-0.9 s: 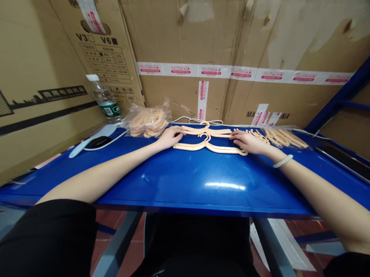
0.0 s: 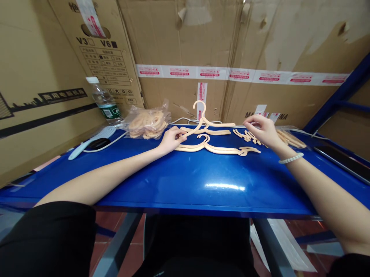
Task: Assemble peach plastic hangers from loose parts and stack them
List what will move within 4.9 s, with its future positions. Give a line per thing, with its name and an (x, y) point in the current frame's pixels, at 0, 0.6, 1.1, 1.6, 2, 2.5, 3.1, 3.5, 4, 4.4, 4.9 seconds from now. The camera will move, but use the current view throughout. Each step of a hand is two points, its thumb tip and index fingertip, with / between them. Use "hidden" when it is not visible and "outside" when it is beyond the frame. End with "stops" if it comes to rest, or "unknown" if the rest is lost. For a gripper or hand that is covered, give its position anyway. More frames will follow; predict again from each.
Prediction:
peach plastic hanger body: (203, 120) (206, 127) (206, 127) (207, 127) (207, 128) (207, 129) (208, 130) (208, 130) (208, 128) (208, 126) (207, 124)
peach hanger arm extension: hidden (242, 135) (245, 135) (247, 122) (245, 126) (242, 128) (243, 129) (243, 129) (244, 126) (247, 124) (250, 119)
right hand: (245, 124)/(242, 127) (245, 137)/(244, 138) (244, 135)/(248, 137) (238, 132)/(242, 130) (235, 132)/(239, 133) (234, 135)/(239, 134) (235, 135)/(239, 132) (236, 135)/(239, 132) (233, 132)/(240, 132) (233, 131)/(241, 130) (237, 124)/(241, 124)

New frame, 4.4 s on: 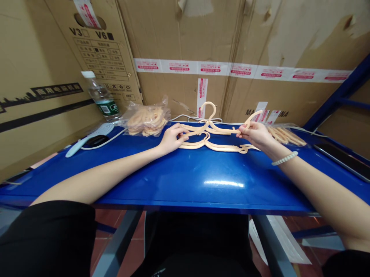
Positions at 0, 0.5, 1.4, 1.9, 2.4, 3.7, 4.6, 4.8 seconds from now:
peach plastic hanger body: (208, 123) (208, 121) (206, 125) (205, 137) (204, 146) stops
peach hanger arm extension: (248, 121) (251, 116) (256, 122) (250, 134) (248, 149) hidden hidden hidden
left hand: (188, 137)/(189, 135) (189, 136)/(193, 133) (180, 131)/(180, 131) (175, 136)/(174, 138) (175, 150)/(174, 148) (186, 152)/(186, 146) (186, 149)/(182, 143) (188, 148)/(184, 142)
right hand: (234, 128)/(242, 127) (238, 121)/(243, 122) (248, 118)/(252, 119) (252, 134)/(248, 131) (250, 152)/(252, 150) (233, 155)/(233, 150) (230, 151)/(229, 146) (229, 151)/(229, 146)

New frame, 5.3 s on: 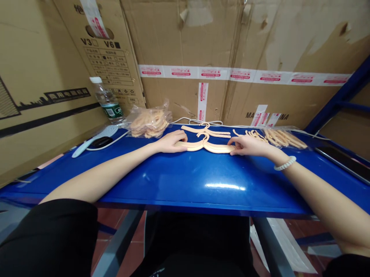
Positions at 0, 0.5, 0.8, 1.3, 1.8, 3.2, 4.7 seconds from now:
peach plastic hanger body: (206, 131) (206, 131) (206, 131) (206, 131) (206, 131) (218, 120) (207, 129)
left hand: (188, 149)/(185, 144) (188, 147)/(186, 144) (187, 139)/(185, 141) (184, 136)/(184, 139) (184, 135)/(185, 139) (186, 131)/(187, 131) (191, 139)/(197, 135)
right hand: (230, 153)/(229, 148) (249, 128)/(249, 129) (250, 135)/(250, 135) (248, 135)/(245, 134) (241, 135)/(232, 135) (238, 132)/(240, 133) (245, 136)/(246, 134)

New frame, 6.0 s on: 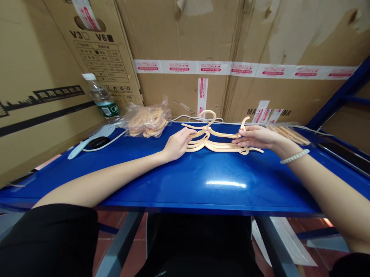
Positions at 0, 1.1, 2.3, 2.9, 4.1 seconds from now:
peach plastic hanger body: (208, 129) (205, 124) (203, 148) (205, 149) (207, 146)
peach hanger arm extension: (243, 127) (248, 119) (250, 150) (246, 156) hidden
left hand: (192, 137)/(197, 134) (192, 138)/(197, 133) (185, 152)/(184, 153) (187, 153)/(186, 146) (190, 149)/(188, 143)
right hand: (235, 134)/(241, 133) (232, 126)/(242, 127) (254, 151)/(258, 151) (228, 151)/(228, 141) (229, 149)/(231, 143)

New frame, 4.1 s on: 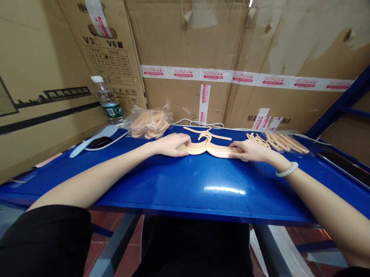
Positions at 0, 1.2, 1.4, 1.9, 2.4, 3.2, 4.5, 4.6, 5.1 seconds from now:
peach plastic hanger body: (208, 132) (208, 132) (208, 132) (208, 132) (208, 132) (208, 132) (215, 132) (216, 133) (223, 130)
left hand: (189, 153)/(188, 147) (189, 140)/(188, 142) (189, 140)/(189, 142) (189, 140)/(188, 143) (187, 136)/(187, 141) (187, 137)/(186, 142) (183, 140)/(187, 142) stops
right hand: (228, 155)/(230, 149) (251, 131)/(251, 134) (249, 133)/(249, 136) (247, 134)/(248, 137) (245, 137)/(244, 140) (239, 138)/(234, 139) (234, 141)/(231, 142) (236, 142)/(232, 140) (244, 143)/(244, 143)

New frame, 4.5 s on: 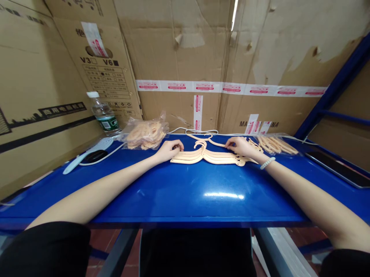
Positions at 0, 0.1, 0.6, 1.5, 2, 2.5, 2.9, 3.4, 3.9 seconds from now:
peach plastic hanger body: (209, 139) (210, 140) (216, 137) (201, 139) (200, 148) stops
peach hanger arm extension: hidden hidden hidden hidden (248, 145) (248, 145) (246, 144) (250, 139) (236, 142)
left hand: (179, 148)/(182, 150) (179, 148)/(182, 150) (178, 148)/(182, 149) (188, 152)/(195, 148) (185, 159)/(193, 156) stops
right hand: (228, 146)/(225, 147) (229, 146)/(226, 145) (237, 147)/(237, 148) (227, 153)/(231, 153) (252, 145)/(247, 145) (253, 147)/(248, 149) (252, 146)/(248, 147) (258, 136)/(254, 136) (241, 138)/(241, 136)

